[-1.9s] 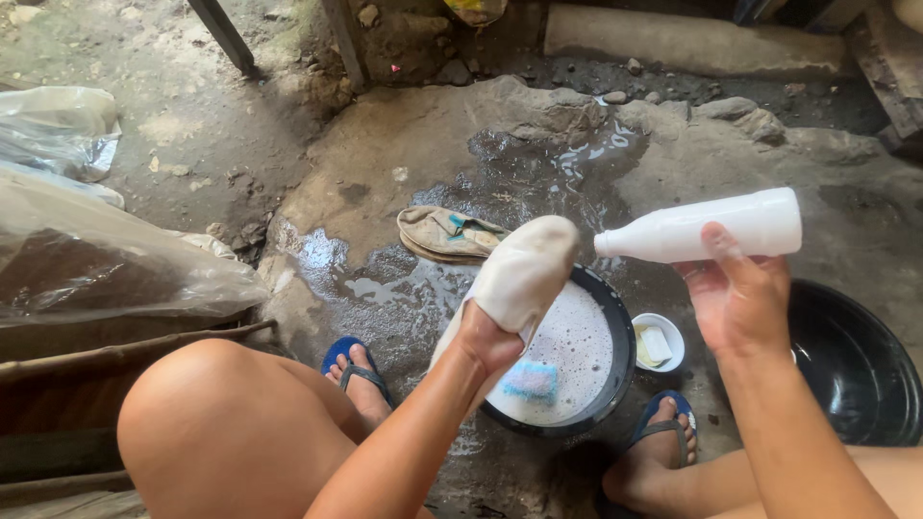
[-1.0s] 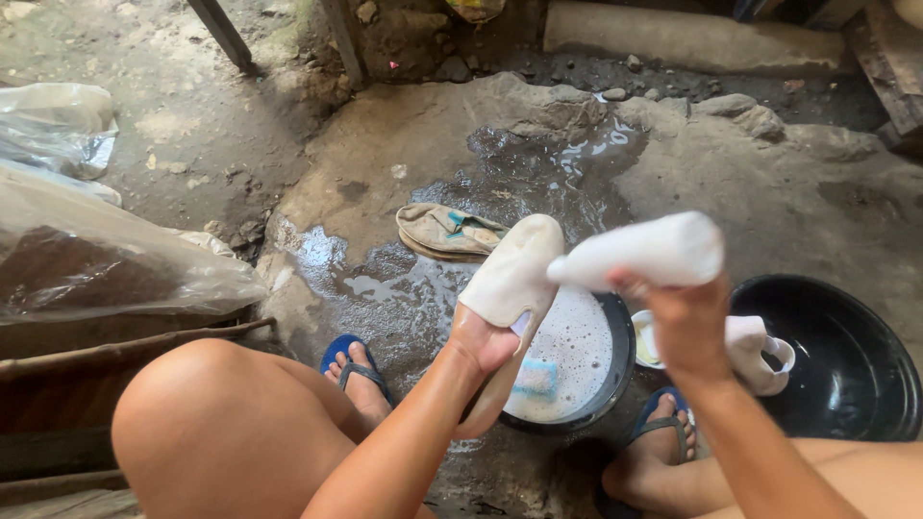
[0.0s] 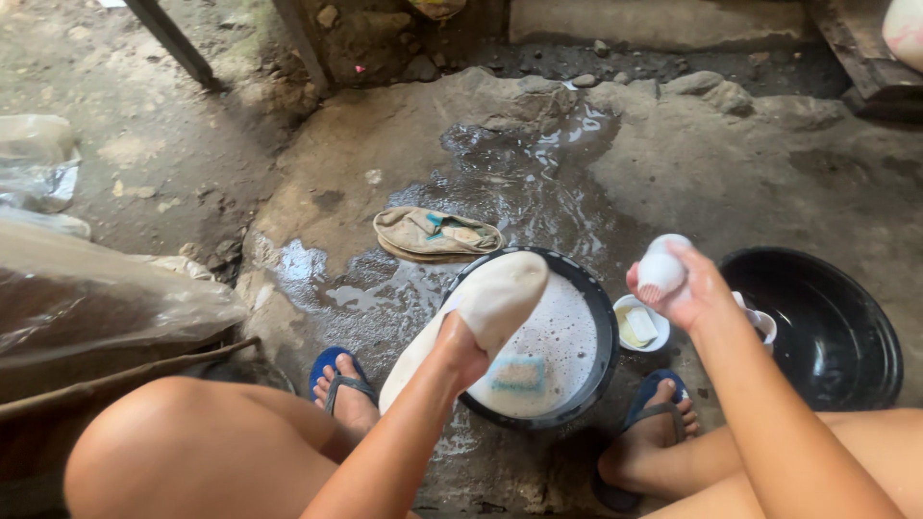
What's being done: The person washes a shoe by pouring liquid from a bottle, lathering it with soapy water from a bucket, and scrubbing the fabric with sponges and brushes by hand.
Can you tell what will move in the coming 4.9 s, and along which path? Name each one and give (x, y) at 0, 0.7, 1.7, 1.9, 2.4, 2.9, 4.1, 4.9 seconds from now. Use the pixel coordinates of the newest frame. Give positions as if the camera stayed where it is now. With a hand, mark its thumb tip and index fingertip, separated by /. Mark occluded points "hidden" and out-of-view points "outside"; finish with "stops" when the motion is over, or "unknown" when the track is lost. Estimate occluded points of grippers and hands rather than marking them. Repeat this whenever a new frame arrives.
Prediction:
white slip-on shoe: (473, 317) (460, 324) (469, 318) (467, 320) (468, 321) (471, 326) (477, 313) (453, 312)
white plastic bottle: (663, 270) (667, 380) (702, 357) stops
white soap bar: (642, 324) (642, 324) hidden hidden hidden (649, 290) (609, 235) (562, 309)
left hand: (491, 290)/(506, 284) (475, 303)/(488, 300) (481, 302)/(494, 298) (466, 304)/(484, 299) (450, 314)/(474, 307) (467, 317)/(490, 305) (468, 309)/(498, 300) (469, 295)/(493, 284)
right hand: (670, 242)/(658, 245) (684, 396)/(676, 379) (647, 322)/(645, 320) (640, 317)/(635, 305) (638, 319)/(647, 305) (644, 295)/(651, 285) (611, 235)/(613, 224) (566, 295)/(555, 285)

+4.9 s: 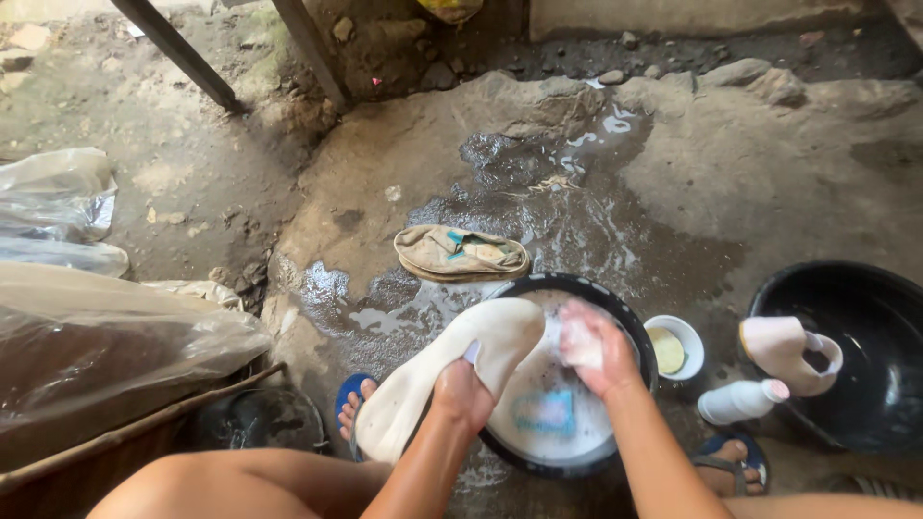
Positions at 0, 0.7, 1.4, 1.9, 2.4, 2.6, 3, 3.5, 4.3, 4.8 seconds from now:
white slip-on shoe: (459, 353) (468, 350) (482, 337) (471, 326) (481, 336) (474, 346) (460, 340) (487, 355) (488, 366) (460, 351)
white soap bar: (581, 346) (561, 314) (544, 325) (669, 337) (664, 361) stops
left hand: (476, 335)/(503, 320) (486, 328)/(520, 309) (501, 334)/(529, 314) (459, 314)/(493, 293) (478, 322)/(516, 310) (487, 325)/(523, 314) (469, 329)/(500, 306) (508, 325)/(540, 316) (489, 326)/(516, 296) (452, 304)/(475, 277)
right hand: (587, 324)/(574, 311) (504, 332)/(499, 302) (567, 298)/(570, 298) (677, 324)/(696, 309) (628, 293)/(620, 271) (518, 314)/(503, 300) (466, 373)/(473, 327) (569, 253)/(562, 269) (508, 273)/(504, 245) (537, 362)/(549, 336)

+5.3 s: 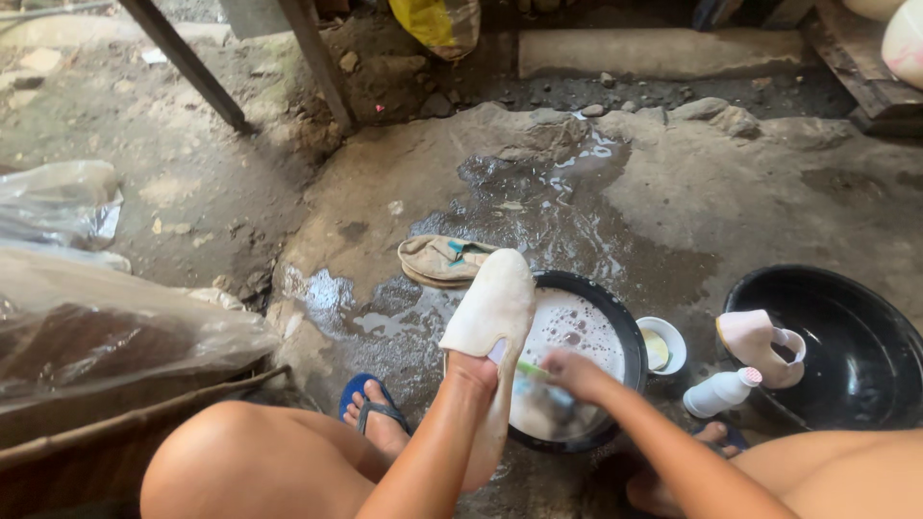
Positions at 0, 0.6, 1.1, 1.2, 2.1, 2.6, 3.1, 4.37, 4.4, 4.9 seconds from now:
white slip-on shoe: (487, 334) (489, 334) (497, 339) (498, 339) (505, 346) (502, 336) stops
blue scrub brush: (551, 401) (560, 372) (568, 344) (577, 317) (530, 319) (548, 314) (568, 288) (539, 296) (548, 292) (528, 310)
left hand: (485, 283)/(502, 261) (485, 282)/(502, 259) (491, 290)/(505, 268) (494, 289)/(507, 267) (518, 300)/(540, 291) (505, 295)/(522, 284) (505, 296)/(521, 283) (521, 303)/(534, 289) (521, 300)/(535, 288) (511, 291)/(541, 288)
right hand: (542, 398)/(545, 386) (527, 406)/(523, 389) (567, 336)/(568, 337) (577, 320)/(583, 320) (523, 337)/(516, 302) (532, 350)/(524, 312) (548, 315)/(548, 277) (518, 342)/(515, 287) (520, 335)/(517, 282) (514, 350)/(511, 294)

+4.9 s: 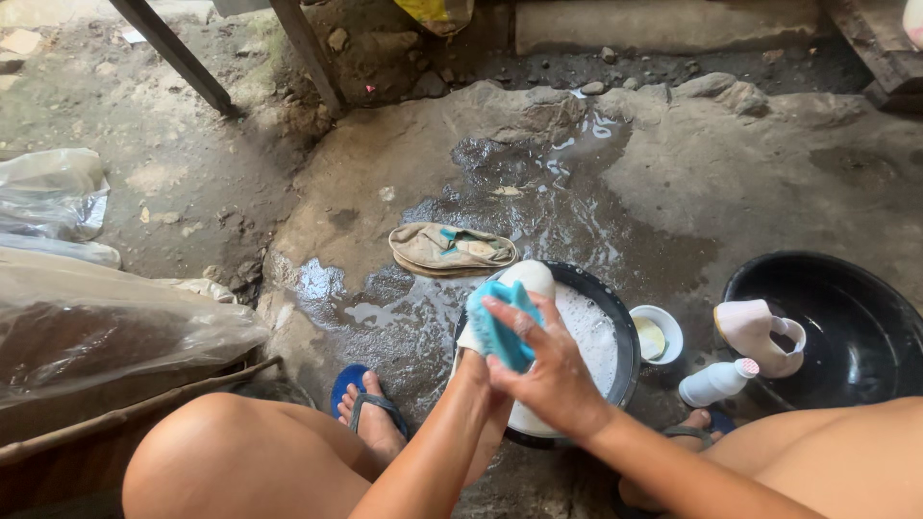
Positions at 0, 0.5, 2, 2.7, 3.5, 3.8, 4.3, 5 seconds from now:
white slip-on shoe: (487, 340) (498, 345) (480, 339) (493, 349) (498, 338) (510, 334) (513, 348) (507, 339)
blue scrub brush: (503, 323) (541, 286) (531, 303) (540, 294) (518, 332) (567, 272) (518, 322) (546, 310)
left hand: (496, 293)/(529, 289) (505, 293)/(522, 284) (481, 292)/(501, 282) (513, 288)/(530, 283) (470, 293)/(521, 292) (479, 298)/(527, 294) (486, 303)/(529, 296) (468, 296)/(520, 293)
right hand: (495, 360)/(489, 302) (519, 320)/(511, 273) (516, 334)/(526, 278) (526, 325)/(523, 275) (510, 359)/(515, 301) (546, 301)/(562, 246) (513, 350)/(513, 297) (533, 341)/(538, 289)

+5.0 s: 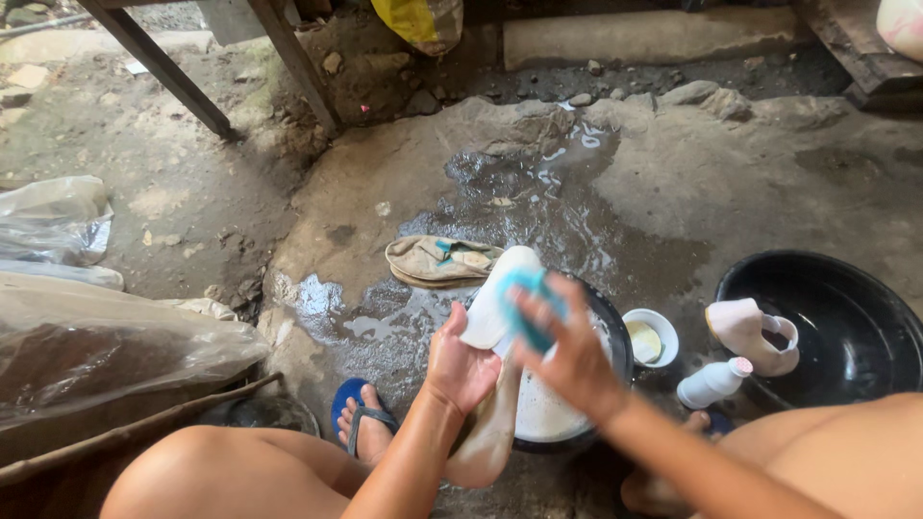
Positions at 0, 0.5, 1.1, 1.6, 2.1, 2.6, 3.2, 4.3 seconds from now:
white slip-on shoe: (496, 339) (504, 335) (500, 342) (491, 334) (478, 325) (444, 351) (453, 352) (448, 386)
blue scrub brush: (531, 307) (558, 273) (540, 292) (570, 267) (571, 253) (519, 300) (538, 294) (554, 359)
left hand: (456, 298)/(508, 293) (478, 299)/(516, 294) (472, 308)/(514, 304) (485, 305)/(512, 306) (467, 300)/(499, 298) (468, 295)/(520, 292) (476, 299)/(526, 298) (431, 321)/(490, 318)
right hand: (520, 338)/(522, 286) (546, 306)/(562, 246) (526, 335)/(520, 288) (571, 278)/(575, 230) (569, 272)/(571, 215) (514, 326)/(513, 270) (531, 325)/(532, 275) (553, 377)/(546, 328)

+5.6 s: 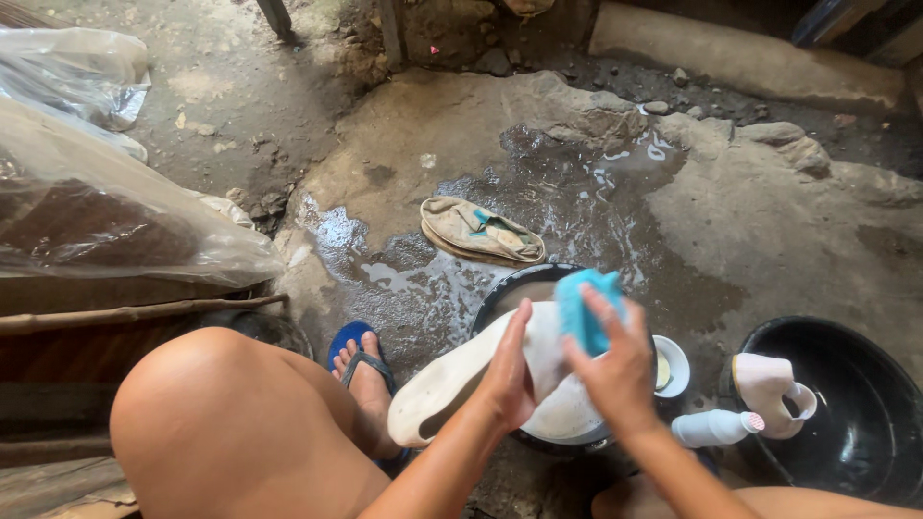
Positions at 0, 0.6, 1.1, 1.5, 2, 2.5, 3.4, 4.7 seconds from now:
white slip-on shoe: (483, 363) (492, 359) (488, 357) (481, 355) (479, 353) (477, 351) (469, 331) (476, 329)
blue scrub brush: (590, 308) (620, 291) (606, 295) (577, 309) (552, 340) (547, 341) (582, 306) (600, 304)
left hand: (525, 304)/(570, 310) (517, 299)/(578, 312) (514, 301)/(576, 314) (501, 297)/(571, 309) (495, 296)/(569, 312) (481, 296)/(563, 312) (477, 286)/(543, 297) (529, 327)/(541, 326)
right hand: (571, 341)/(589, 288) (599, 315)/(624, 265) (578, 322)/(596, 272) (555, 339)/(569, 288) (537, 374)/(548, 319) (537, 366)/(546, 313) (558, 336)/(573, 286) (588, 336)/(617, 258)

